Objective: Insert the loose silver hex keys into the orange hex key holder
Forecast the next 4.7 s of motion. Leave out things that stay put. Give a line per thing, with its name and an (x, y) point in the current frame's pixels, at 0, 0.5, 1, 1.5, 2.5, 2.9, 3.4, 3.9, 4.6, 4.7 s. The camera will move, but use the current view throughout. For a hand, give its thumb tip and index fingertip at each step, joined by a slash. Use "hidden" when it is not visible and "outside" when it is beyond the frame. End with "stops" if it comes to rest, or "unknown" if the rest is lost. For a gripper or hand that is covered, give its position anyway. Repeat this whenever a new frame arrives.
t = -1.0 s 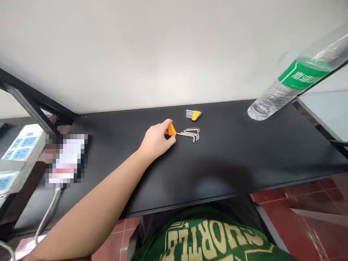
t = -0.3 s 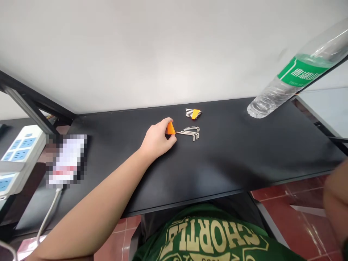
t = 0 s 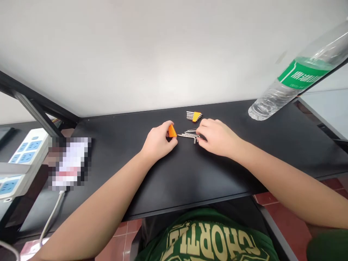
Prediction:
orange hex key holder: (172, 132) (171, 133) (172, 132) (177, 139) (173, 135) (173, 136) (179, 138) (176, 137) stops
largest silver hex key: (188, 137) (185, 140) (184, 136) (180, 137) (172, 139) stops
large silver hex key: (190, 135) (190, 135) hidden hidden (184, 134) (185, 134) (180, 137) (175, 139) stops
medium silver hex key: (191, 133) (191, 133) hidden hidden hidden hidden hidden (190, 133) (191, 140) (187, 138)
left hand: (173, 138)/(175, 126) (172, 139)/(174, 126) (173, 139)/(174, 126) (177, 143)/(180, 136) (174, 140)/(175, 128) (175, 140)/(176, 129) (179, 141)/(182, 132) (175, 140)/(178, 129) stops
right hand: (199, 137)/(201, 137) (194, 138)/(195, 141) (195, 137)/(194, 141) (186, 140)/(181, 141) (193, 138)/(189, 140) (194, 136)/(188, 139) (179, 140)/(186, 139) (189, 137)/(190, 138) (199, 144)/(199, 144) (195, 143)/(196, 144)

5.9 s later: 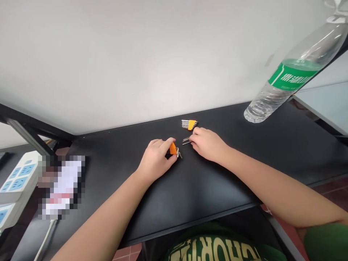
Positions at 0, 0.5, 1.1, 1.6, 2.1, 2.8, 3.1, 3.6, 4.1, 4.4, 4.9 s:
orange hex key holder: (173, 149) (174, 149) (176, 152) (176, 150) (175, 150) (174, 149) (176, 150) (176, 151) (179, 155) stops
medium silver hex key: (188, 143) (183, 148) (183, 152) (178, 149) (175, 148) (175, 148) hidden hidden hidden hidden hidden
small silver hex key: (187, 139) hidden hidden hidden hidden (193, 146) (183, 148) (183, 149) (183, 152) stops
left hand: (173, 151)/(176, 142) (172, 152)/(177, 141) (175, 154)/(180, 145) (178, 154)/(179, 144) (175, 152)/(178, 142) (174, 152)/(178, 141) (175, 154)/(180, 142) (176, 154)/(181, 144) (176, 156)/(183, 148) (176, 156)/(182, 145) (176, 157)/(182, 151)
right hand: (194, 142)/(194, 144) (192, 151)/(191, 153) (189, 154)/(189, 155) (179, 147)/(183, 147) (187, 141)/(190, 143) (199, 147)/(200, 150) (191, 152)/(191, 152) (191, 152)/(191, 154) stops

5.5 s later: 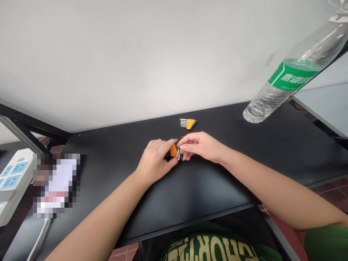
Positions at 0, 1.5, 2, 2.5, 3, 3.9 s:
right hand: (180, 147)/(178, 148) (174, 153)/(180, 149) (174, 154)/(180, 151) (175, 150)/(185, 155) (176, 149)/(186, 153) (195, 144)/(197, 148)

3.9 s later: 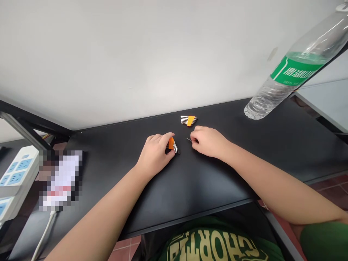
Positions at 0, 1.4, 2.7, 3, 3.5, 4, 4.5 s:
orange hex key holder: (171, 144) (177, 149) stops
thin silver hex key: (189, 140) (181, 144) (174, 144) hidden hidden hidden hidden
smallest silver hex key: hidden hidden (188, 139) (191, 142) (184, 145) stops
left hand: (169, 149)/(174, 136) (173, 150)/(180, 143) (173, 151)/(179, 139) (172, 151)/(179, 139) (173, 152)/(178, 141) (174, 152)/(180, 140) (174, 152)/(181, 139)
right hand: (196, 141)/(197, 144) (184, 147)/(183, 148) (187, 142)/(191, 139) (196, 144)/(197, 146) (192, 150)/(191, 150) (190, 144)/(178, 146) (188, 145)/(181, 150)

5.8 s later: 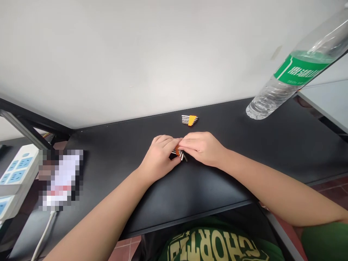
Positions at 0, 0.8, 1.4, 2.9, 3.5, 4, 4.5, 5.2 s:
orange hex key holder: (177, 150) (177, 149) (177, 147) (172, 144) (174, 144) (174, 143) (173, 143) (176, 145)
largest silver hex key: (176, 154) (174, 153) hidden (185, 139) (186, 141) stops
large silver hex key: hidden hidden hidden (172, 147) (175, 147) (182, 137) (186, 135) hidden
left hand: (178, 153)/(184, 143) (177, 152)/(181, 143) (178, 152)/(181, 138) (175, 149)/(171, 147) (178, 149)/(173, 147) (176, 149)/(169, 148) (177, 148)/(172, 146) (177, 151)/(173, 151)
right hand: (183, 148)/(178, 153) (180, 147)/(183, 150) (178, 155)/(184, 151) (195, 136)/(192, 136) (184, 149)/(183, 145) (190, 138)/(184, 138) (193, 140)/(192, 136) (180, 150)/(182, 148)

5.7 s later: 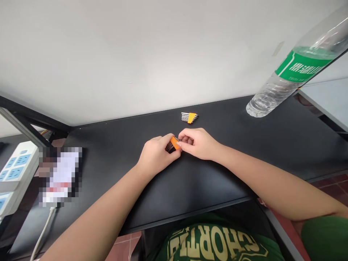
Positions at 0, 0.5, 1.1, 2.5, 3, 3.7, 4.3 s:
medium silver hex key: (177, 143) (183, 136) (185, 139) hidden hidden hidden hidden
left hand: (177, 148)/(171, 149) (178, 149)/(171, 148) (179, 148)/(174, 144) (177, 149)/(175, 146) (179, 150)/(175, 145) (179, 149)/(175, 142) (176, 150)/(175, 148)
right hand: (180, 145)/(181, 144) (192, 136)/(186, 135) (188, 144)/(188, 140) (184, 145)/(178, 144) (187, 142)/(182, 141) (191, 142)/(189, 140) (178, 146)/(182, 148)

